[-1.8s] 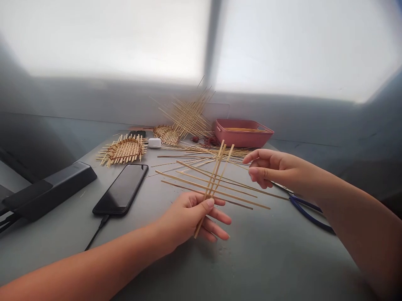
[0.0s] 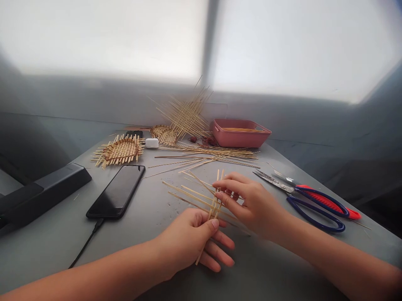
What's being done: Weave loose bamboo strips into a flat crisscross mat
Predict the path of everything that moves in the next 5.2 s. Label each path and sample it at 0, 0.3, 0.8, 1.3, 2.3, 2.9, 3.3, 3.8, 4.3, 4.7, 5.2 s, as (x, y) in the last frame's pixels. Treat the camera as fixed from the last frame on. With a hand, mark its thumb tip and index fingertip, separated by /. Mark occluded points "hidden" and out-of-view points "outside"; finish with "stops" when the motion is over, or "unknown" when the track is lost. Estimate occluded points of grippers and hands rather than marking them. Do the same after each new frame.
thin bamboo strip: hidden hidden hidden hidden hidden hidden (203, 160) (209, 136) (234, 122) (247, 114) (218, 146)
left hand: (218, 219)/(228, 228) (219, 218)/(229, 227) (219, 218)/(228, 226) (216, 218)/(228, 227) (215, 214)/(224, 223) (214, 215)/(224, 223) (214, 214)/(224, 223) (213, 212)/(223, 220) (215, 213)/(221, 219) (217, 214)/(223, 222) (216, 214)/(223, 222)
right hand: (219, 192)/(211, 189) (218, 193)/(209, 189) (220, 192)/(209, 189) (219, 192)/(208, 190) (222, 157)/(221, 159) (214, 159)/(211, 163) (207, 161)/(206, 166) (213, 136)/(212, 138) (236, 107)/(239, 99) (238, 130)/(238, 130) (224, 149)/(219, 150)

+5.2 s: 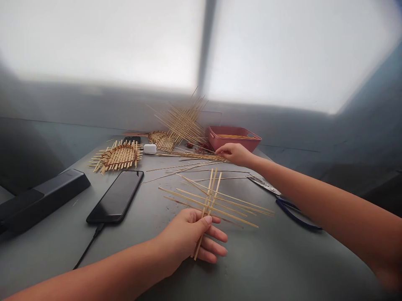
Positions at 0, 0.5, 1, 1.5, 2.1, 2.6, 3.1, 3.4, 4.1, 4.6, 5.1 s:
bunch of loose bamboo strips: (208, 156) (208, 156) (205, 156) (201, 158) (202, 159) (203, 159) (203, 161) (205, 163) (209, 165) stops
thin bamboo strip: hidden hidden hidden hidden hidden hidden hidden hidden (202, 158) (205, 158) (228, 128)
left hand: (212, 215)/(219, 222) (210, 213)/(218, 221) (209, 213)/(216, 219) (207, 212)/(216, 217) (206, 211)/(216, 215) (215, 207)/(216, 217) (212, 210)/(217, 217) (215, 209)/(217, 217) (218, 207)/(217, 217) (211, 211)/(218, 217) (210, 211)/(217, 217)
right hand: (219, 155)/(214, 156) (220, 175)/(217, 172) (218, 161)/(210, 153) (208, 153)/(200, 152) (194, 144)/(195, 142) (205, 159)/(207, 157) (209, 161)/(207, 163) (214, 165)/(207, 168) (205, 157)/(205, 159) (203, 158)/(204, 157) (214, 118)/(211, 116)

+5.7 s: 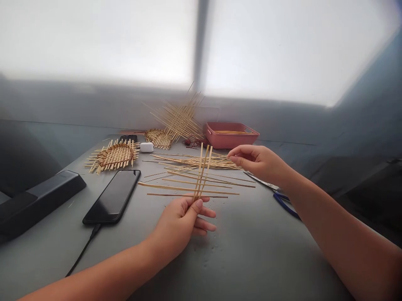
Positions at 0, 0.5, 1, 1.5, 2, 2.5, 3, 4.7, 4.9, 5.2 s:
small crisscross bamboo lattice: (202, 180) (210, 190) (211, 194) (200, 183) (222, 194) (202, 186) (209, 192) (205, 210) (205, 207) (203, 205)
left hand: (201, 199)/(208, 202) (213, 209)/(218, 215) (204, 217)/(210, 220) (184, 212)/(195, 188) (217, 218)/(223, 221) (207, 201)/(210, 205) (212, 208)/(216, 214) unknown
right hand: (227, 160)/(228, 162) (232, 166)/(230, 168) (231, 174)/(236, 176) (234, 166)/(239, 171) (234, 169)/(243, 171) (239, 171)/(238, 170) (224, 183)/(223, 182) (218, 217)/(210, 220) (216, 230)/(208, 231) (212, 222)/(205, 227)

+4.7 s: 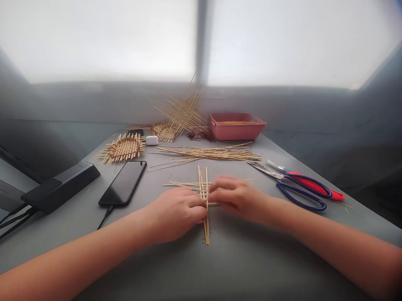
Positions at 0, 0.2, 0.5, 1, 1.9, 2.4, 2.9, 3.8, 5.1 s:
right hand: (216, 200)/(208, 203) (213, 211)/(206, 213) (210, 205)/(204, 209) (211, 204)/(204, 208) (211, 198)/(203, 205) (206, 200)/(204, 198) (206, 214)/(205, 206) (206, 207)/(205, 205) (209, 191)/(207, 192)

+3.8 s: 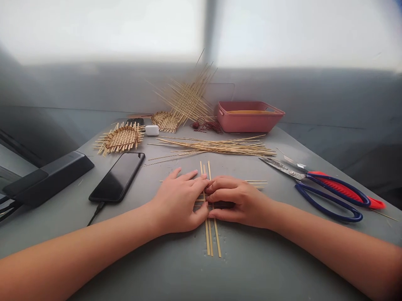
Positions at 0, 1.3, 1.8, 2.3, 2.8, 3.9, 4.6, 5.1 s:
left hand: (206, 203)/(212, 186) (200, 204)/(202, 201) (198, 182)/(203, 181) (198, 180)/(208, 175) (199, 182)/(206, 182) (193, 187)/(197, 194) stops
right hand: (210, 215)/(209, 210) (215, 193)/(211, 195) (218, 183)/(212, 188) (217, 182)/(213, 191) (215, 182)/(208, 190) (214, 187)/(210, 194) stops

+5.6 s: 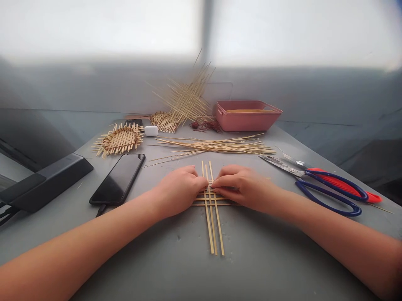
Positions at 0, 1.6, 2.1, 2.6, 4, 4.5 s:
right hand: (216, 189)/(213, 194) (219, 198)/(211, 193) (219, 198)/(210, 192) (220, 205)/(212, 195) (221, 192)/(212, 192) (230, 173)/(221, 176)

